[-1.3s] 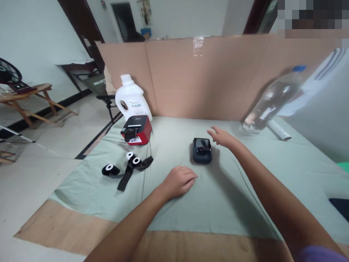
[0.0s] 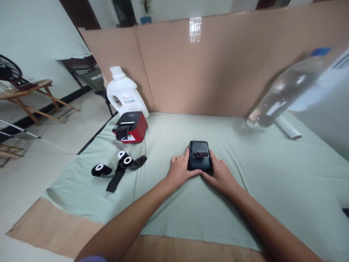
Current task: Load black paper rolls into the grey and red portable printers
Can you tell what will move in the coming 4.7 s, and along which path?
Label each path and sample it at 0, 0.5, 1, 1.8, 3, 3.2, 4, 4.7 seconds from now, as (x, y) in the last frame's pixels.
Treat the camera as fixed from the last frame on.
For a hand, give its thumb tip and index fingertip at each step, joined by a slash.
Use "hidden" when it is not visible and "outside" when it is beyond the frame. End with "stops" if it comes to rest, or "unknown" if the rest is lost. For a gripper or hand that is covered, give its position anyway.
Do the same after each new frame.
left hand: (202, 171)/(190, 148) (200, 172)/(189, 148) (199, 170)/(189, 149) (199, 171)/(188, 149) (200, 171)/(188, 149) (199, 171)/(188, 148) (194, 163)/(189, 146) (189, 153)/(188, 140)

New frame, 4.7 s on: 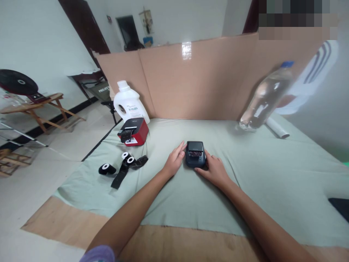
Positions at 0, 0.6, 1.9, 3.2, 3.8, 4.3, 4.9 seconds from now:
black paper roll with white ends: (106, 170) (106, 170) (106, 170) (106, 167) (181, 155) (196, 146) (194, 149)
nearly empty black paper roll: hidden hidden (194, 140) (131, 177) stops
left hand: (185, 151)/(184, 141) (184, 142)/(186, 135) (193, 143)/(198, 137) (106, 166)/(109, 164) (191, 160)/(181, 150) (195, 174)/(188, 153) (195, 174)/(198, 163)
right hand: (197, 168)/(202, 149) (196, 168)/(202, 149) (197, 167)/(202, 150) (201, 167)/(203, 153) (182, 149)/(177, 137) (199, 145)/(190, 142) (196, 145)/(189, 142)

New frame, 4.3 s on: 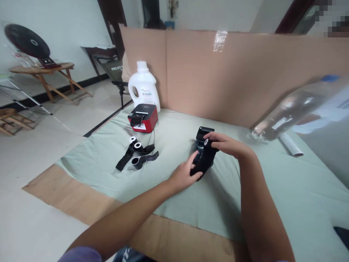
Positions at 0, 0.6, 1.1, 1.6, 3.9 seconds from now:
grey portable printer: (203, 149) (203, 149) (202, 151) (202, 155) (282, 155)
left hand: (202, 174)/(198, 151) (202, 174)/(206, 163) (203, 175)/(208, 166) (203, 178)/(208, 179) (210, 211)/(217, 193)
right hand: (211, 146)/(203, 140) (206, 145)/(199, 140) (207, 136)/(202, 135) (208, 149)/(206, 149) (274, 149)/(288, 143)

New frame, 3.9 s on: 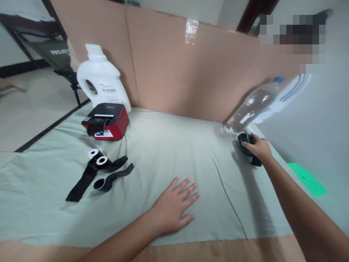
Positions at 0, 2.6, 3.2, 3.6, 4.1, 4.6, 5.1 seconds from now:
red and black printer: (108, 122) (182, 147) stops
right hand: (243, 141)/(252, 134) (181, 164)/(195, 142) (183, 163)/(193, 144) (185, 163)/(191, 146) (187, 164)/(191, 145) (187, 161)/(199, 141) (195, 159)/(195, 140)

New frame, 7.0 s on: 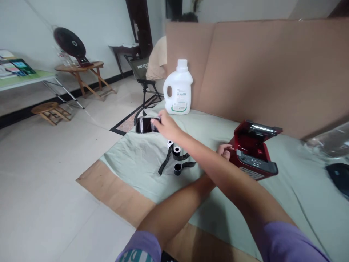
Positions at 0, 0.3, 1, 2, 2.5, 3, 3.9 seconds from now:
red and black printer: (254, 154) (252, 155) (253, 153) (251, 162) (278, 163) stops
black paper roll with curled tail: (147, 125) (144, 142) (151, 141) stops
black paper roll with long straight tail: (170, 146) (170, 145) (170, 145) (244, 131) (264, 149) (253, 147) (250, 152)
left hand: (230, 149)/(232, 147) (229, 150)/(233, 147) (230, 149)/(233, 148) (229, 150)/(229, 152) (272, 145)/(272, 137) (257, 156)/(258, 141) (253, 176)/(256, 166)
right hand: (152, 120)/(157, 118) (147, 143)/(149, 137) (172, 142)/(177, 144) (252, 140)/(247, 131) (283, 154)/(271, 142) (259, 151)/(258, 141) (253, 153)/(240, 148)

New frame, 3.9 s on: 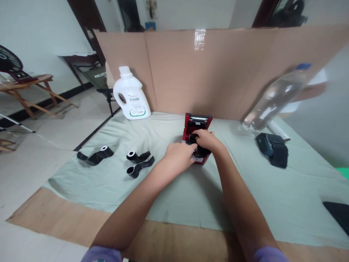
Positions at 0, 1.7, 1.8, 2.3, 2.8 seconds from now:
left hand: (191, 159)/(196, 150) (186, 141)/(183, 143) (187, 141)/(184, 143) (187, 141)/(186, 140) (195, 137)/(191, 135)
right hand: (198, 140)/(190, 138) (208, 142)/(207, 131) (208, 142)/(207, 130) (208, 142)/(205, 132) (209, 146)/(205, 138)

